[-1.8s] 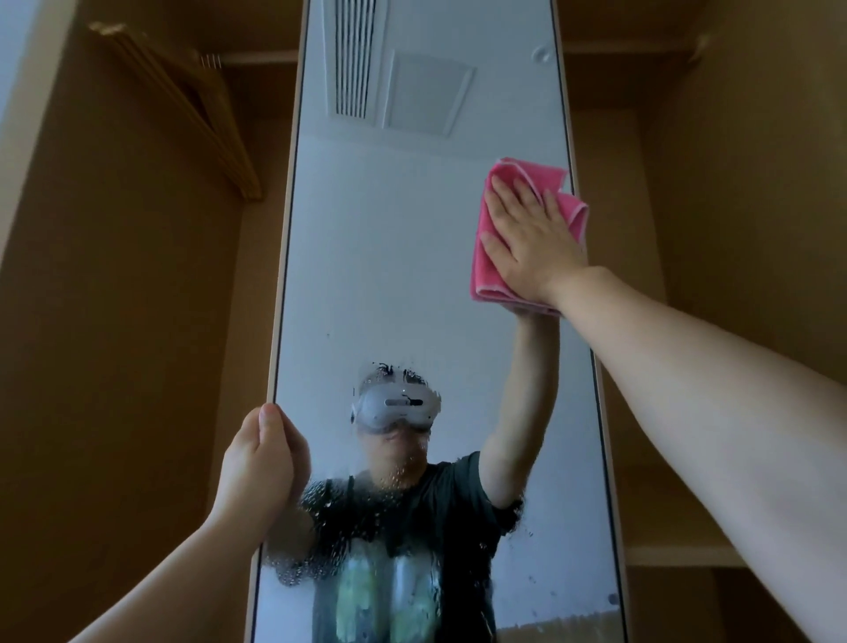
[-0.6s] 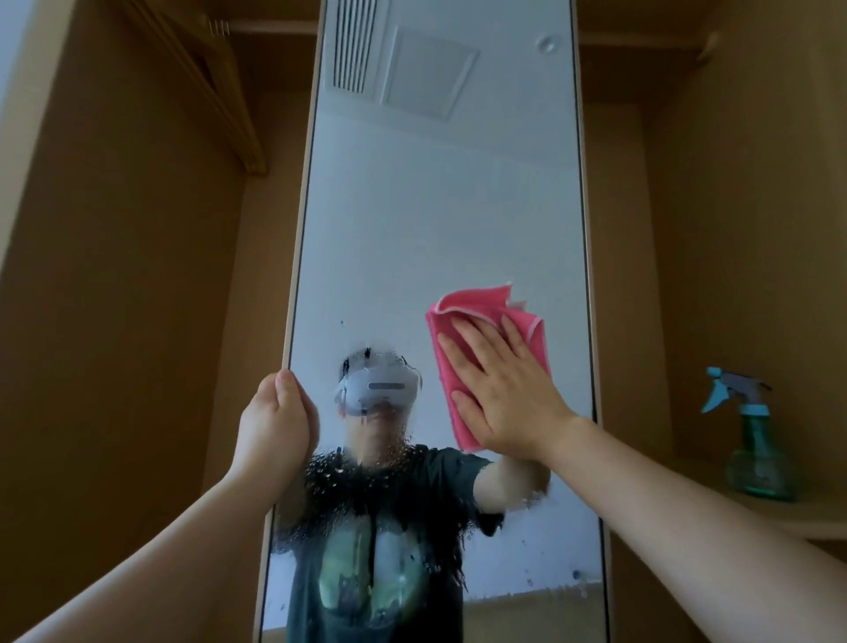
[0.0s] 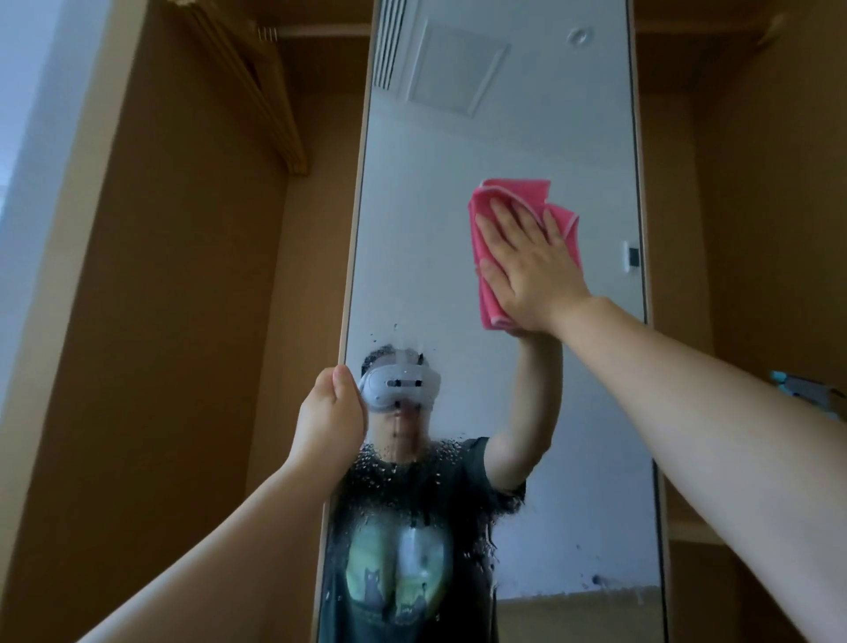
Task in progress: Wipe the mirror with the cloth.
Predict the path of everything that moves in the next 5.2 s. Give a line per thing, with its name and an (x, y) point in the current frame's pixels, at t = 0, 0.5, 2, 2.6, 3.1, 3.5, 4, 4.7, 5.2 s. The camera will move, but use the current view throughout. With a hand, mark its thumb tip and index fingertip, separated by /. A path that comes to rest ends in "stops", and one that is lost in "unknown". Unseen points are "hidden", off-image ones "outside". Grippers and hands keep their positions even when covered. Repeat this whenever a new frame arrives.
pink cloth: (521, 252) (520, 218) (466, 321) (431, 216) (413, 238) (411, 286) (406, 358) (401, 434) (401, 428)
left hand: (337, 364)/(359, 398) (337, 363)/(356, 397) (337, 371)/(345, 409) (336, 374)/(345, 413) (336, 375)/(344, 415) (335, 376)/(341, 416) (333, 389)/(336, 426) (329, 432)/(359, 446) (318, 515)/(334, 557)
right hand: (485, 261)/(483, 217) (478, 221)/(477, 179) (429, 342)/(419, 296) (384, 219)/(381, 175) (369, 248)/(360, 201) (366, 305)/(356, 253) (358, 379)/(353, 323) (356, 455)/(349, 399) (360, 447)/(356, 387)

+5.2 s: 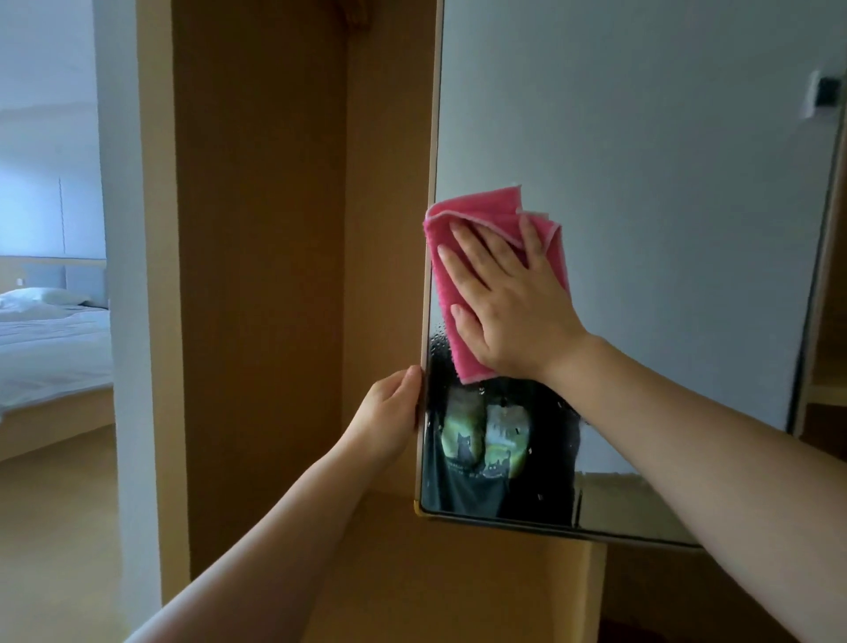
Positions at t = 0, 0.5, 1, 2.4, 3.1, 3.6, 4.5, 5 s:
pink cloth: (496, 281) (488, 317) (482, 412) (597, 388) (624, 416) (719, 328) (724, 465) (660, 466)
left hand: (418, 361)/(435, 396) (418, 394)/(438, 418) (413, 433)/(445, 403) (419, 395)/(428, 428) stops
right hand: (455, 300)/(448, 241) (437, 335)/(441, 275) (429, 427)/(441, 371) (546, 396)/(559, 335) (580, 425)/(581, 364) (667, 334)/(691, 272) (673, 466)/(702, 408) (611, 469)/(640, 415)

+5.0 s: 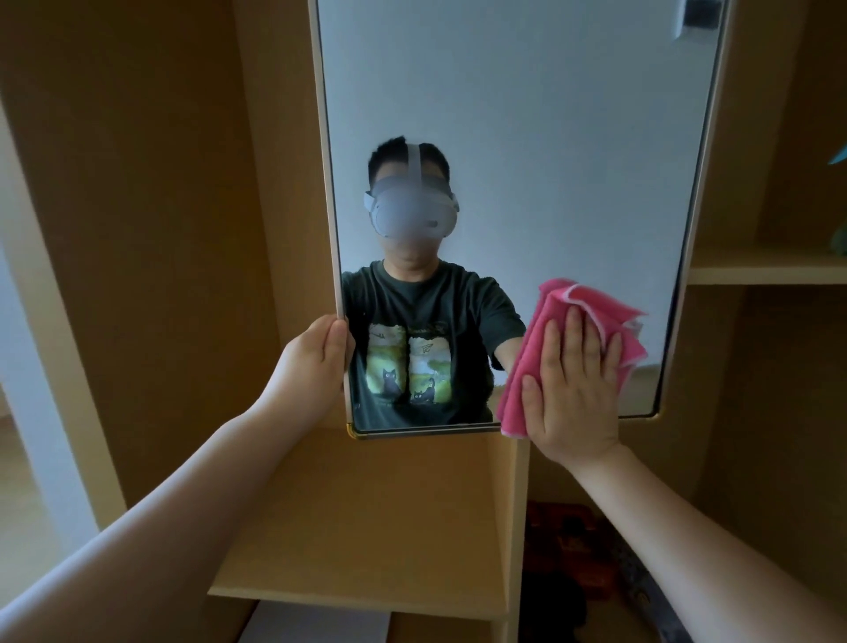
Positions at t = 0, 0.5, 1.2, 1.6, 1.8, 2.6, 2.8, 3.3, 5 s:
pink cloth: (570, 357) (483, 373) (403, 391) (391, 424) (385, 431) outside outside outside outside
left hand: (338, 316)/(348, 350) (338, 317)/(347, 350) (336, 315)/(344, 350) (335, 316)/(345, 354) (329, 319)/(358, 333) outside outside outside outside
right hand: (529, 365)/(554, 313) (437, 392)/(452, 330) (369, 438)/(355, 379) (379, 470)/(352, 438) (362, 472)/(359, 463) outside outside unknown

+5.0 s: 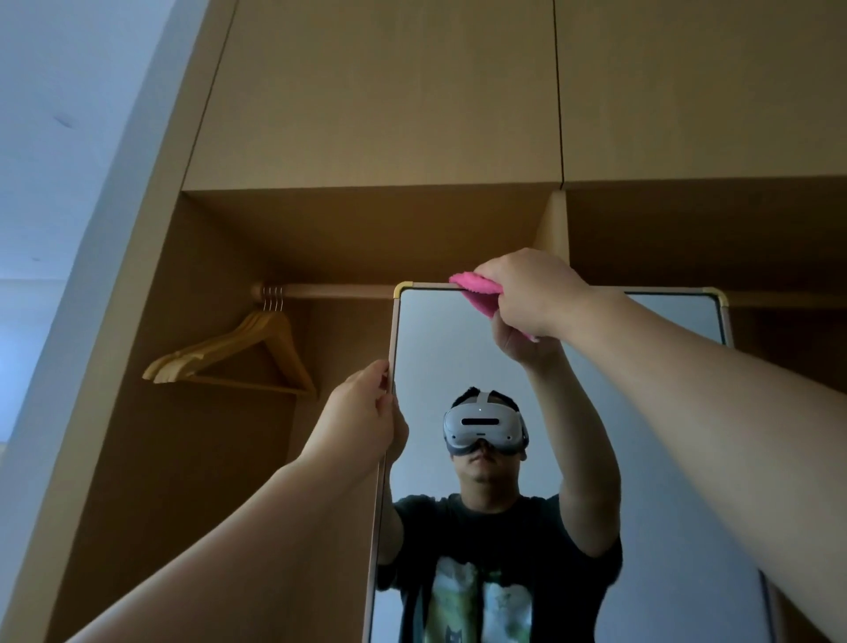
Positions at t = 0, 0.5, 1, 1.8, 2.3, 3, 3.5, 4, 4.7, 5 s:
pink cloth: (487, 289) (538, 290) (607, 293) (714, 307) (727, 362) (742, 446) (754, 502) (760, 564) outside outside
right hand: (505, 293)/(484, 302) (549, 290)/(524, 297) (625, 301)/(599, 308) (723, 339)/(700, 289) (726, 384)/(723, 334) (749, 492)/(734, 421) (758, 545)/(744, 470) (759, 616)/(745, 542) outside/(761, 599) outside/(772, 626)

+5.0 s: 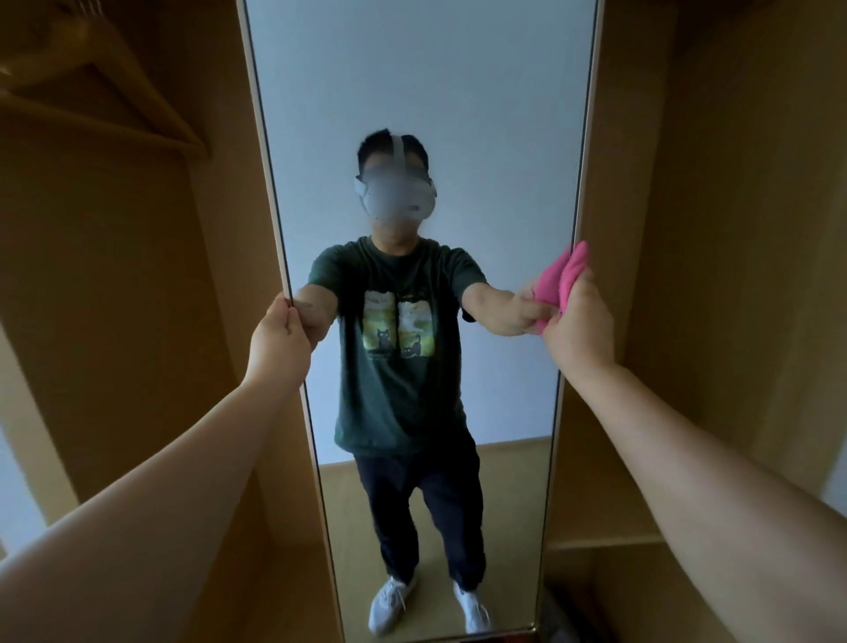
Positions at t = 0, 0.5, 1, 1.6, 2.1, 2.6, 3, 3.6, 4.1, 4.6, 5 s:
pink cloth: (570, 281) (568, 317) (567, 346) (563, 389) (561, 428) (559, 464) (557, 491) (554, 525) (552, 555) (548, 584) (547, 602)
left hand: (287, 306)/(296, 304) (291, 340)/(316, 335) (300, 377)/(320, 353) (302, 436)/(336, 382) (308, 481)/(334, 433) (323, 508)/(334, 471) (316, 553)/(331, 502) (310, 579)/(331, 509) (309, 592)/(325, 520) (316, 603)/(321, 536) (324, 599)/(329, 538)
right hand: (553, 310)/(579, 254) (541, 348)/(566, 301) (543, 372)/(563, 332) (546, 414)/(567, 366) (547, 453)/(566, 400) (549, 490)/(556, 445) (551, 521)/(553, 472) (548, 553)/(550, 511) (551, 585)/(547, 544) (550, 617)/(552, 565) (547, 634)/(550, 579)

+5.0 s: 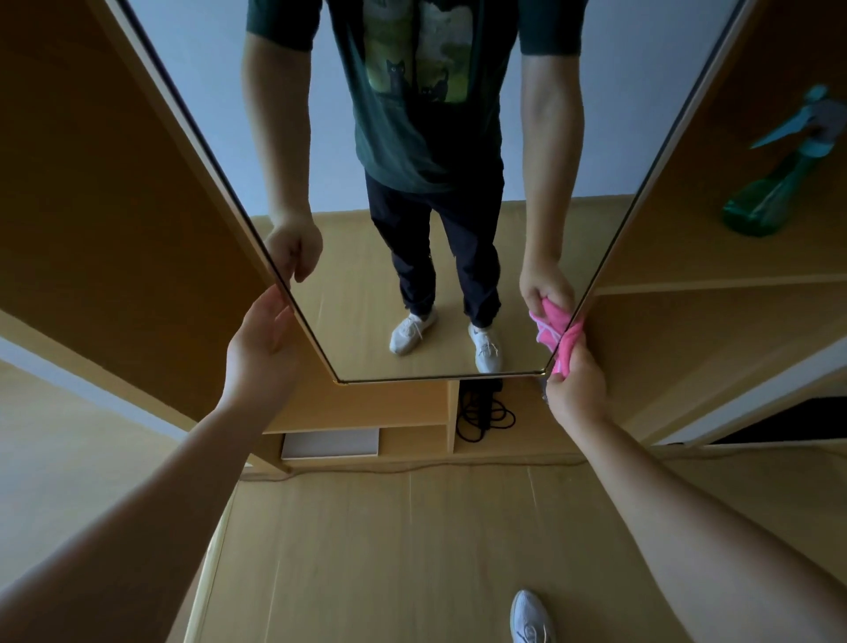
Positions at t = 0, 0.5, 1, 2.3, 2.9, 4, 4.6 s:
pink cloth: (566, 347) (561, 366) (394, 271) hidden hidden hidden hidden
left hand: (287, 347)/(283, 280) (288, 360)/(278, 294) (328, 270)/(312, 190) unknown
right hand: (561, 376)/(575, 326) (556, 391)/(563, 340) (413, 280)/(389, 245) unknown

